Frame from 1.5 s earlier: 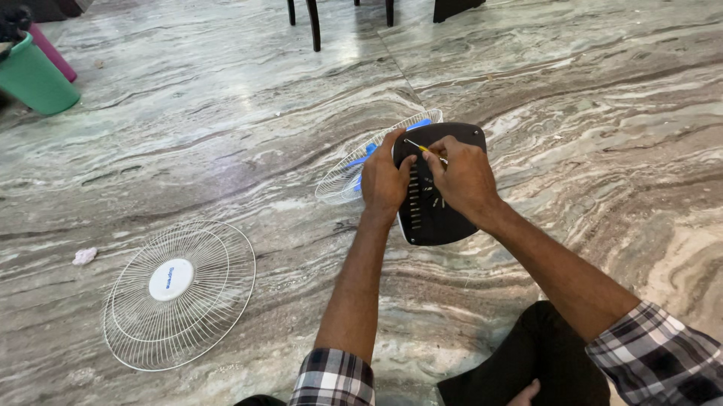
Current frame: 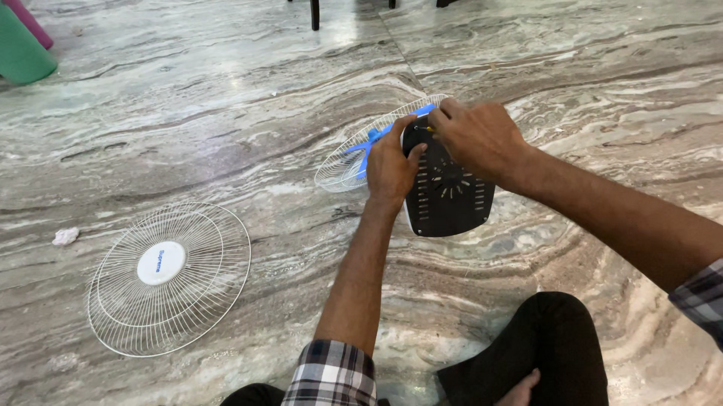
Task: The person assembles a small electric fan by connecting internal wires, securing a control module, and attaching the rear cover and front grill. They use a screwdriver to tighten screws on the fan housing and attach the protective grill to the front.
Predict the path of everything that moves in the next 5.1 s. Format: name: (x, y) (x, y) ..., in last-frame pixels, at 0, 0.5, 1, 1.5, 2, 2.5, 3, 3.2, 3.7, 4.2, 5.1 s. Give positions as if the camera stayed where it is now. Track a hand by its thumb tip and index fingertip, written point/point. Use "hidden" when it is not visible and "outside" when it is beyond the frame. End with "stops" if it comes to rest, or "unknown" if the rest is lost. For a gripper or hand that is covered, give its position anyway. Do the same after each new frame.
table fan with black base and blue blades: (443, 178) (445, 179) (445, 178) (444, 180) (445, 181) (446, 182) (448, 177) (444, 177) (435, 197) stops
yellow screwdriver: (430, 130) (431, 132) (430, 131) (428, 134) (428, 134) (428, 136) (425, 135) (501, 112) (481, 138) (499, 159) (501, 157)
left hand: (425, 149)/(411, 118) (426, 150)/(411, 117) (426, 151)/(410, 119) (425, 151)/(409, 120) (425, 153)/(410, 121) (426, 153)/(411, 122) (423, 153)/(407, 124) (416, 158)/(403, 121) (462, 159)/(451, 128) (464, 154)/(465, 133) (467, 154)/(467, 135)
right hand: (438, 140)/(445, 120) (438, 144)/(447, 123) (444, 138)/(445, 121) (442, 140)/(439, 119) (443, 146)/(444, 126) (426, 145)/(453, 143) (425, 128)/(450, 145) (495, 114)/(494, 140) (485, 139)/(474, 162) (490, 163)/(509, 154) (490, 160)/(511, 154)

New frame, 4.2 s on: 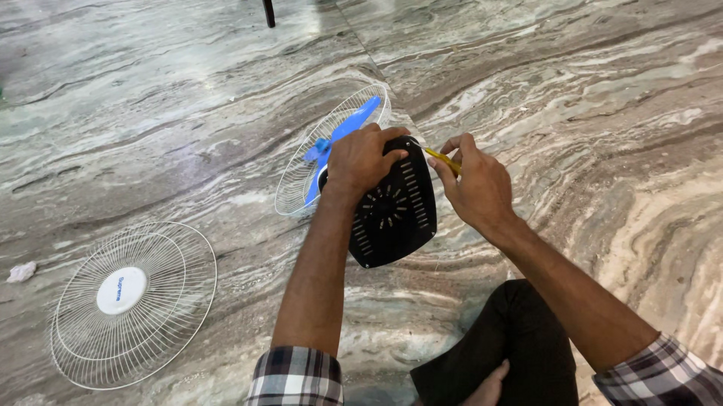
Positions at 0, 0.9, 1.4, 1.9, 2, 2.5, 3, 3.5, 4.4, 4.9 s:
yellow screwdriver: (441, 158) (441, 157) (441, 157) (437, 157) (430, 155) (430, 153) (434, 151) (431, 149) (420, 148) (418, 146)
right hand: (432, 164)/(451, 152) (430, 161)/(452, 152) (432, 164)/(448, 154) (426, 165)/(439, 155) (421, 165)/(436, 157) (433, 154)/(443, 149) (424, 160)/(445, 151) (421, 162)/(435, 148) (416, 159)/(444, 151) (412, 155)/(436, 147)

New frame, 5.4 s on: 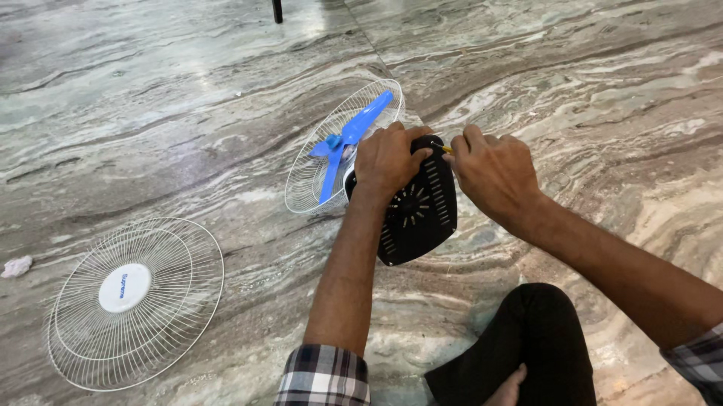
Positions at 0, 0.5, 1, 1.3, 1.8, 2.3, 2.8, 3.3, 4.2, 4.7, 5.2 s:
table fan with black base and blue blades: (407, 202) (408, 201) (409, 202) (408, 202) (409, 199) (402, 195) (405, 175) (401, 168) (400, 154) (405, 148) (405, 147)
yellow screwdriver: (446, 149) (448, 147) (447, 147) (448, 150) (446, 145) (481, 144) (467, 176) (465, 173) (472, 213) (472, 225) (472, 223)
left hand: (431, 155)/(430, 133) (431, 155)/(429, 134) (433, 155)/(431, 133) (432, 153)/(430, 132) (432, 153)/(430, 133) (425, 151)/(422, 126) (391, 165)/(323, 140) (390, 177)/(368, 176) (429, 204)/(410, 191) (433, 200)/(411, 187) (435, 198)/(413, 186)
right hand: (444, 160)/(469, 152) (452, 155)/(468, 149) (465, 157)/(465, 140) (444, 158)/(468, 158) (465, 157)/(466, 145) (465, 150)/(488, 175) (432, 189)/(443, 193) (429, 183)/(443, 192) (475, 220)/(478, 226) (471, 229)/(474, 225) (468, 225)/(474, 221)

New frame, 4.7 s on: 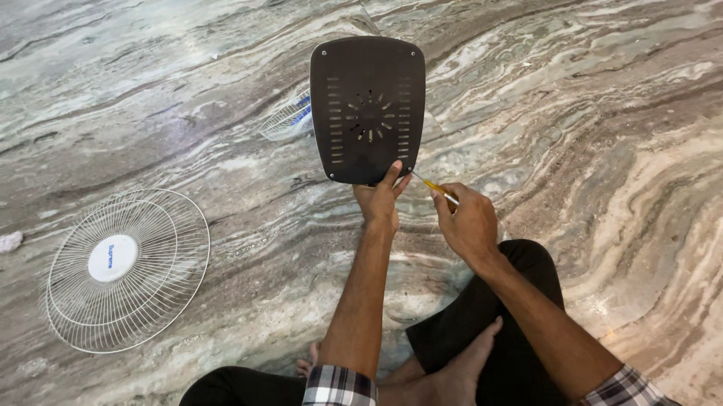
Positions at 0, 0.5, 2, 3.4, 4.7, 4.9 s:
yellow screwdriver: (436, 188) (437, 186) (423, 170) (416, 170) stops
right hand: (434, 192)/(440, 188) (432, 188)/(440, 185) (424, 177)/(435, 165) (414, 173)/(442, 175) (413, 180)/(432, 172) (433, 177)/(432, 170)

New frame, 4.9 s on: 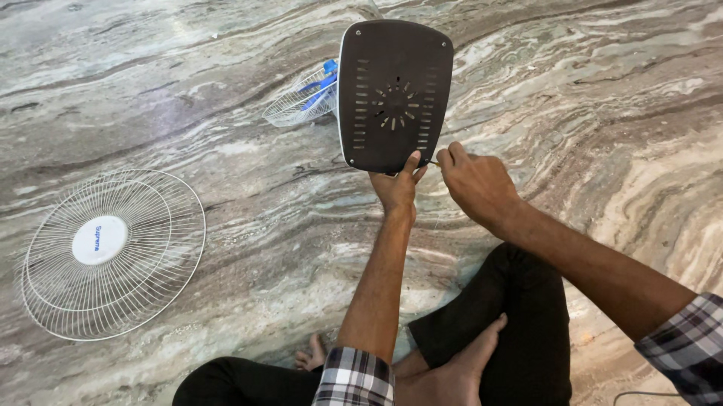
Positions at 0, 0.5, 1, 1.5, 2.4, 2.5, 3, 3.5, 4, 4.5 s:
yellow screwdriver: (436, 164) (436, 166) (443, 173) (438, 171) (432, 169) (434, 173) (413, 157) (384, 173) stops
left hand: (417, 156)/(386, 146) (419, 159)/(393, 148) (417, 159)/(391, 148) (414, 157)/(383, 148) (413, 159)/(381, 149) (415, 165)/(382, 153) (368, 161)/(357, 153) (372, 156)/(371, 155) stops
right hand: (455, 172)/(456, 164) (437, 170)/(456, 165) (461, 182)/(465, 176) (437, 174)/(450, 187) (437, 180)/(451, 179) (433, 172)/(457, 183) (410, 167)/(419, 152) (384, 184)/(392, 171) (381, 178)/(392, 174) (376, 176)/(394, 173)

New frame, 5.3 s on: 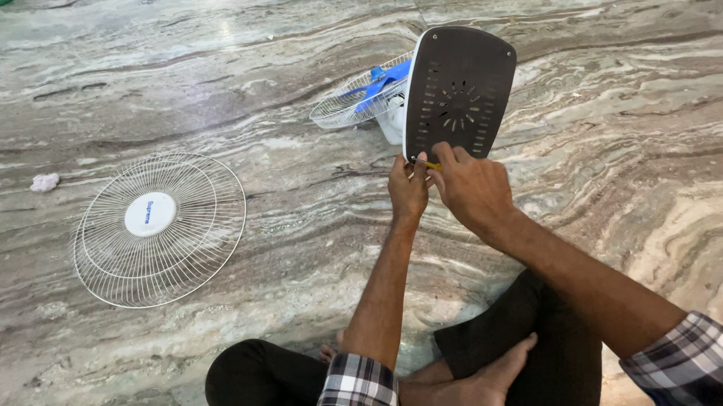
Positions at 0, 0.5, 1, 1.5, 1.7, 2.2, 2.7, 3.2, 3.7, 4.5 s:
yellow screwdriver: (433, 166) (424, 164) (421, 160) (419, 159) (426, 166) (447, 160) (443, 162) (431, 159) stops
right hand: (430, 176)/(444, 163) (439, 170)/(444, 160) (435, 163)/(443, 158) (440, 171)/(437, 159) (434, 175)/(447, 164) (447, 172)/(457, 160) stops

